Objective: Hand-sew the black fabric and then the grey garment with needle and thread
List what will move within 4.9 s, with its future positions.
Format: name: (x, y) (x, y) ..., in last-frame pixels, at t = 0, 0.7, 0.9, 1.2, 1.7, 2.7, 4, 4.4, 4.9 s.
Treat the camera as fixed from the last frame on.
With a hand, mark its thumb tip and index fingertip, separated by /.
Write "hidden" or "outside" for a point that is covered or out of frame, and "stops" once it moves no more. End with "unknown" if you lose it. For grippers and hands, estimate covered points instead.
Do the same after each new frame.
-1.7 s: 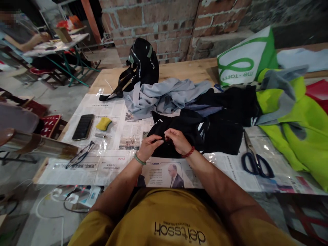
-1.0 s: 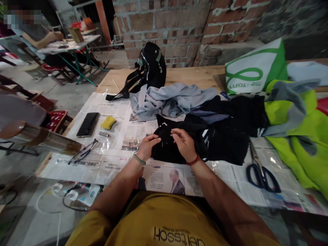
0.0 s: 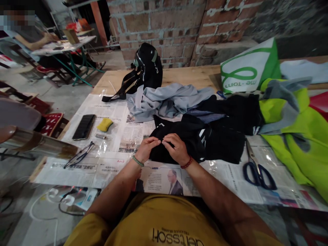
black fabric garment: (196, 140) (197, 140) (196, 140) (195, 140) (196, 140) (193, 146) (188, 143) (188, 143) (193, 141)
sewing needle with thread: (162, 141) (164, 141) (164, 141) (163, 141) (171, 138) (179, 121) (186, 104) (185, 106) (162, 140)
left hand: (161, 141)/(159, 142) (165, 143)/(162, 145) (164, 143)/(162, 145) (164, 143)/(161, 145) (162, 141)/(159, 142) (160, 142)/(158, 141) (154, 137)/(153, 138) stops
right hand: (164, 142)/(162, 143) (167, 140)/(166, 142) (167, 141)/(165, 142) (167, 141)/(165, 141) (177, 129)/(176, 130) (181, 116)/(184, 113) (193, 88)/(194, 91) (189, 94)/(191, 96) (164, 142)/(162, 141)

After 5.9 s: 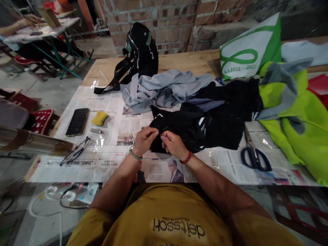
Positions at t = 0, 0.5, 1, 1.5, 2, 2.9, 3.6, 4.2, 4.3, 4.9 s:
black fabric garment: (195, 128) (194, 129) (194, 130) (193, 131) (198, 132) (197, 129) (198, 129) (201, 129) (202, 130) (192, 133)
sewing needle with thread: (160, 135) (162, 133) (163, 134) (161, 135) (168, 123) (165, 130) (164, 129) (171, 124) (174, 122) (190, 109)
left hand: (158, 133)/(159, 133) (159, 135)/(161, 133) (158, 136)/(163, 132) (159, 134)/(161, 132) (159, 135)/(160, 133) (163, 135)/(162, 132) stops
right hand: (161, 136)/(161, 141) (162, 136)/(160, 137) (162, 137)/(165, 135) (162, 137)/(162, 137) (172, 123)/(169, 121) (165, 128)/(166, 127) (165, 128)/(166, 128) (178, 114)/(178, 117) (181, 113)/(181, 115) (198, 100)/(199, 101)

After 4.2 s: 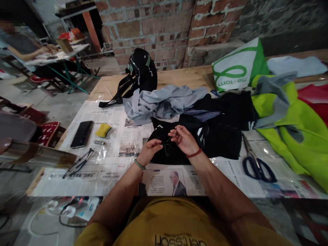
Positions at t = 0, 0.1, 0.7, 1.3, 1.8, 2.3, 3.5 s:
black fabric garment: (199, 140) (200, 140) (191, 144) (190, 142) (189, 145) (196, 142) (190, 150)
sewing needle with thread: (170, 135) (173, 133) (187, 121) (188, 106) (184, 115) (176, 130) hidden
left hand: (164, 146)/(161, 144) (164, 146)/(161, 144) (163, 147)/(161, 145) (162, 147)/(161, 144) (161, 146)/(162, 143) (173, 165)/(171, 168) (164, 137)/(163, 133)
right hand: (176, 126)/(176, 128) (179, 124)/(179, 126) (193, 113)/(194, 113) (193, 99)/(193, 100) (186, 113)/(186, 114) (176, 128)/(175, 128) (199, 163)/(194, 162)

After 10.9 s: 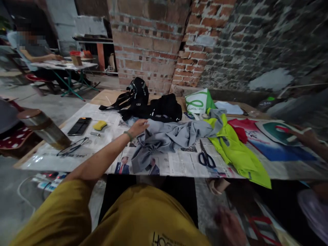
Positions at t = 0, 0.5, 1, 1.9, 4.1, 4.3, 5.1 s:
grey garment: (167, 137) (168, 136) (166, 126) (169, 136) (168, 137) (166, 138) (171, 134)
left hand: (150, 125)/(150, 122) (137, 162)/(137, 147) (120, 118)/(126, 115) (134, 152)/(137, 146) (124, 141)/(124, 138) (125, 140)/(124, 138) (132, 138)/(134, 137)
right hand: (219, 199)/(215, 201) (175, 146)/(173, 148) (205, 119)/(202, 120) (168, 152)/(165, 153) (211, 153)/(207, 152) (217, 140)/(215, 142) (168, 148)/(166, 150)

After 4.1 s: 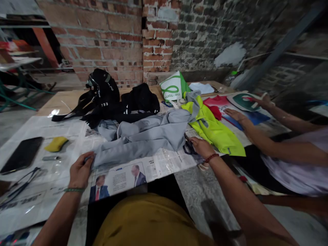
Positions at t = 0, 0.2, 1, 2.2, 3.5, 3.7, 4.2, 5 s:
left hand: (92, 158)/(92, 154) (93, 156)/(92, 154) (96, 156)/(100, 152) unknown
right hand: (192, 140)/(189, 140) (195, 127)/(193, 128) (144, 156)/(144, 157) (147, 160)/(148, 161) (151, 159)/(149, 161) (151, 150)/(150, 146) (153, 144)/(151, 143) (150, 146)/(149, 147)

